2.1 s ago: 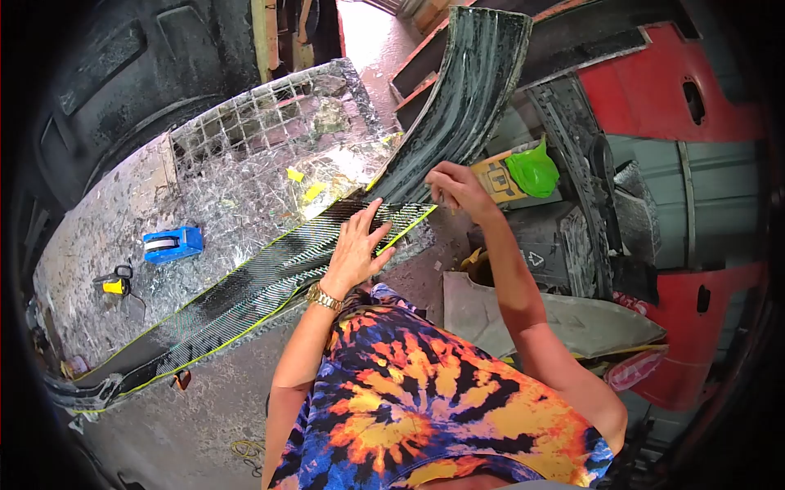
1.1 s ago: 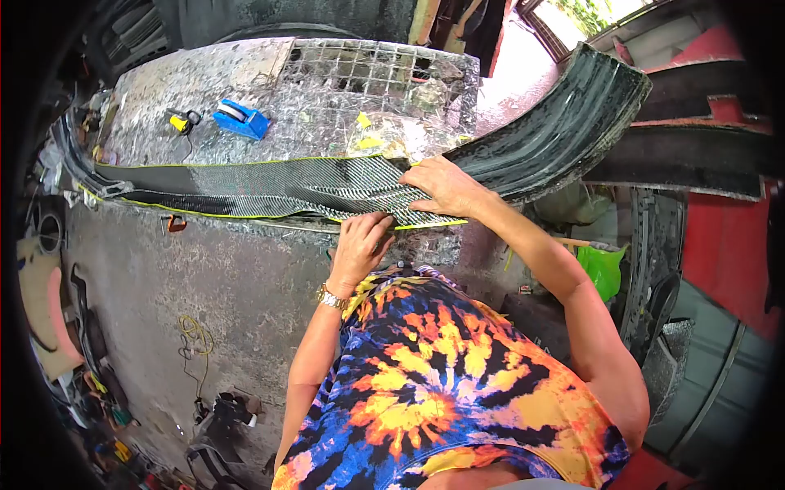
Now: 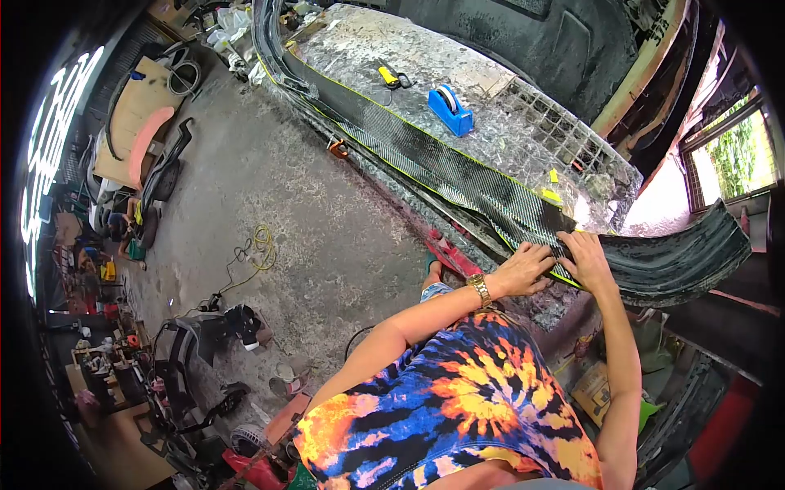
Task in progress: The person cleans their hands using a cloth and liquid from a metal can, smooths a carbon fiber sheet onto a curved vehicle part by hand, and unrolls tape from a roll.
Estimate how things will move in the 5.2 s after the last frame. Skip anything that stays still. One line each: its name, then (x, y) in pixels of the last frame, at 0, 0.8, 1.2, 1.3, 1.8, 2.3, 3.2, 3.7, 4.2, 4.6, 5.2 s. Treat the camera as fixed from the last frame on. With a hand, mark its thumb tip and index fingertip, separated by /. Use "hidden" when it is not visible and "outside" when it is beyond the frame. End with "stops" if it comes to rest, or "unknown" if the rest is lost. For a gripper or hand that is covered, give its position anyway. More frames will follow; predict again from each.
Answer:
carbon fiber sheet with yellow edges: (411, 149) (428, 160) (433, 161) (434, 163) (421, 161) (430, 166) (427, 165) (374, 119) stops
left hand: (546, 280)/(555, 262) (564, 274)/(573, 257) (572, 277)/(584, 259) (573, 279)/(585, 262) (577, 282)/(586, 263) (575, 279)/(587, 260) (558, 251)/(566, 239) (497, 265)/(512, 270) (445, 233)/(429, 251) (377, 247)/(362, 260) (295, 224)/(295, 233)
right hand: (564, 260)/(562, 235) (585, 239)/(576, 227) (590, 237)/(579, 229) (589, 237)/(578, 230) (585, 238)/(577, 232) (609, 239)/(600, 225) (605, 271)/(597, 256) (618, 260)/(612, 251) (460, 245)/(453, 234) (428, 269)/(431, 260) (380, 344)/(378, 351)

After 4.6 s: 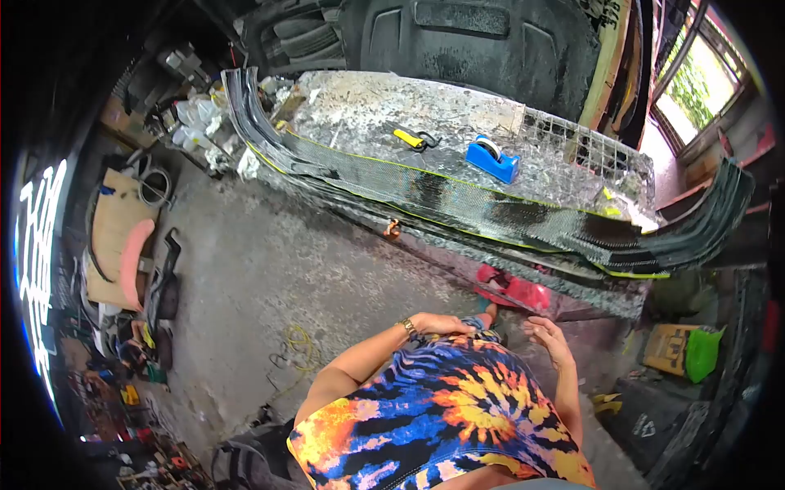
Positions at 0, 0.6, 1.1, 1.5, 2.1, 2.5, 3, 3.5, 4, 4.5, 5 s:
carbon fiber sheet with yellow edges: (442, 200) (442, 200) (442, 200) (442, 200) (442, 200) (442, 200) (412, 217) stops
left hand: (475, 327)/(461, 345) (364, 329)/(365, 338) (296, 324)/(292, 330) (304, 280)/(313, 269) (289, 267)/(294, 265) (297, 249)/(302, 251) (295, 178)/(297, 176) (306, 178)/(314, 170) stops
right hand: (533, 328)/(529, 318) (474, 408)/(474, 415) (378, 297)/(381, 300) (321, 277)/(327, 277) (323, 196)/(328, 194) (318, 191)/(322, 193) (326, 181)/(333, 175) (331, 185)/(336, 181) (331, 184)/(335, 183) (320, 181)/(325, 181) (317, 180)/(321, 181)

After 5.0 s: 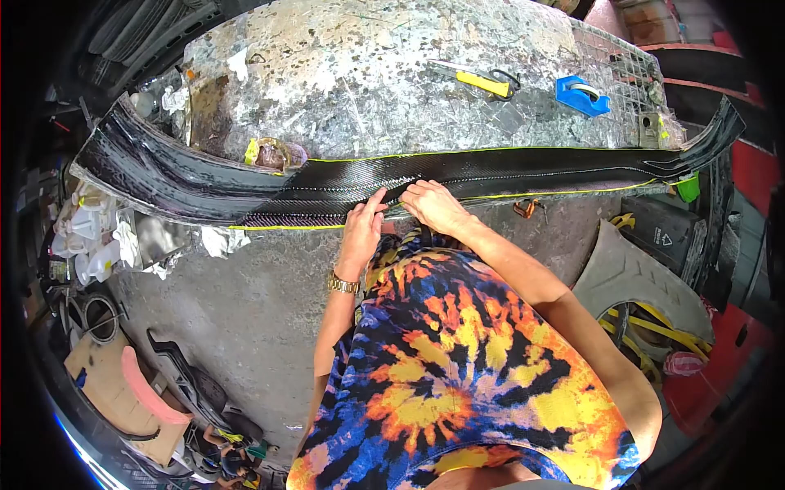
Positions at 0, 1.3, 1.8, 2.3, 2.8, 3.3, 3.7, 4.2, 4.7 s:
carbon fiber sheet with yellow edges: (505, 173) (510, 172) (507, 171) (513, 171) (520, 169) (529, 172) (527, 173) (531, 174) (519, 173)
left hand: (380, 215)/(385, 189) (398, 209)/(407, 185) (404, 209)/(410, 187) (401, 216)/(407, 192) (428, 214)/(432, 195) (433, 215)/(437, 195) (453, 210)/(460, 196) (458, 217)/(465, 203) (473, 208)/(473, 203)
right hand: (408, 207)/(410, 203) (433, 204)/(433, 199) (459, 204)/(456, 193) (448, 210)/(442, 196) (468, 211)/(462, 194) (490, 214)/(487, 194) (489, 216)/(484, 197) (496, 221)/(490, 201) (489, 213)/(482, 195)

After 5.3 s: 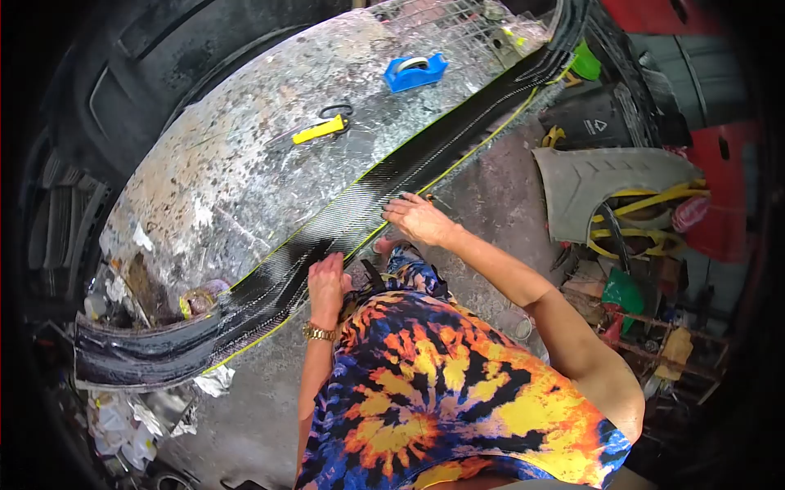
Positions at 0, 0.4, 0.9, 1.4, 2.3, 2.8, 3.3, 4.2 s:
carbon fiber sheet with yellow edges: (380, 194) (364, 206) (330, 215) (339, 212) (338, 210) (338, 209) (337, 209) hidden
left hand: (344, 271)/(339, 254) (358, 246)/(353, 231) (323, 248)/(321, 239) (328, 245)/(326, 238) (342, 234)/(338, 229) (364, 225)/(361, 218) (361, 225)/(359, 219) (412, 261)/(409, 265)
right hand: (400, 228)/(386, 214) (416, 206)/(405, 192) (365, 220)/(366, 216) (399, 209)/(393, 202) (408, 195)/(411, 192) (405, 204)/(404, 198) (407, 203)/(406, 198) (463, 223)/(470, 221)

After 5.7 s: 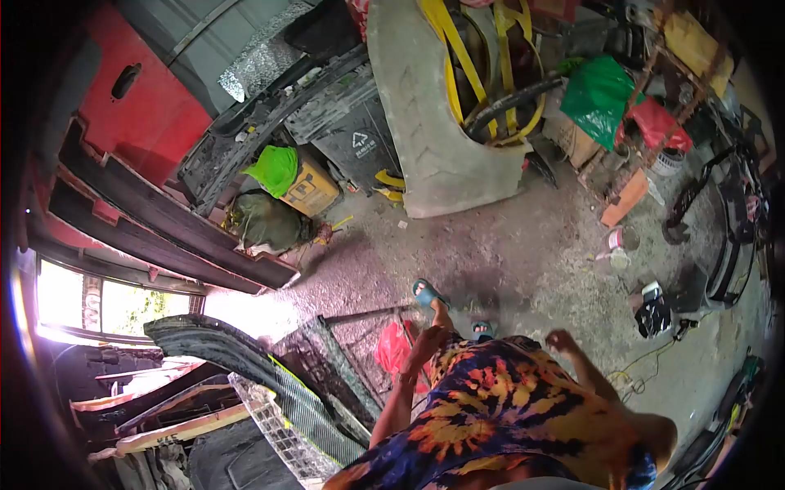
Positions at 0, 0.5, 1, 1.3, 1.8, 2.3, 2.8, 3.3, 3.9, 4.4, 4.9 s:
carbon fiber sheet with yellow edges: (313, 423) (313, 423) (313, 423) (313, 423) (313, 423) (313, 423) (313, 423) (313, 423) outside outside outside
roll of yellow-green tape: hidden hidden hidden hidden hidden (237, 305) outside hidden outside outside hidden
left hand: (443, 337)/(447, 337) (393, 279)/(395, 279) outside outside outside outside unknown
right hand: (548, 339)/(550, 343) (410, 194)/(413, 197) (287, 153)/(291, 157) (344, 166)/(351, 167) (333, 144)/(344, 140) (247, 303)/(248, 301) outside unknown

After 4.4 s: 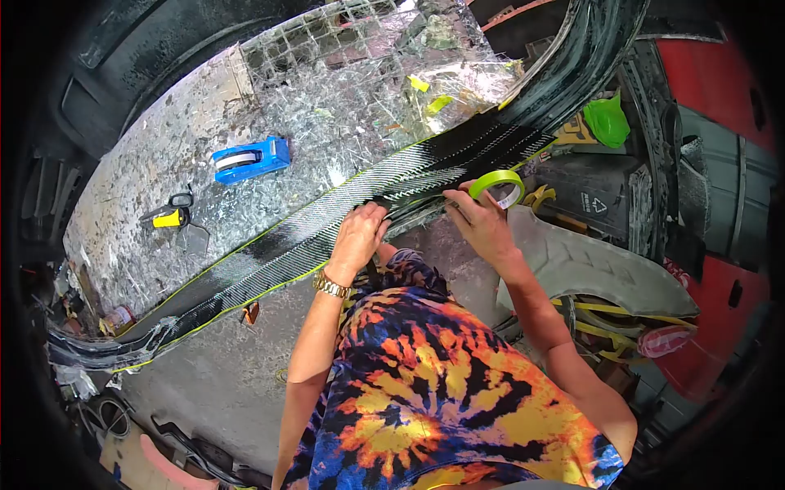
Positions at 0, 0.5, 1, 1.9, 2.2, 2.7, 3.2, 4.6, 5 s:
carbon fiber sheet with yellow edges: (294, 243) (283, 252) (282, 251) (273, 256) (272, 259) (278, 253) (286, 244) (319, 228) (320, 230)
roll of yellow-green tape: (497, 190) (469, 206) (473, 213) (452, 214) (464, 210) (446, 240) (474, 236) (535, 161) (529, 174)
left hand: (386, 221)/(382, 216) (370, 225)/(365, 225) (353, 239)/(350, 231) (318, 259)/(319, 245) (313, 262)/(313, 248) (320, 268)/(325, 243) (327, 268)/(333, 241) (411, 208)/(411, 190) (412, 212)/(415, 194)
right hand: (450, 211)/(449, 194) (428, 231)/(426, 216) (434, 238)/(430, 225) (429, 243)/(417, 231) (432, 227)/(417, 213) (428, 248)/(419, 244) (454, 239)/(444, 231) (520, 148)/(514, 156) (515, 156)/(513, 165)

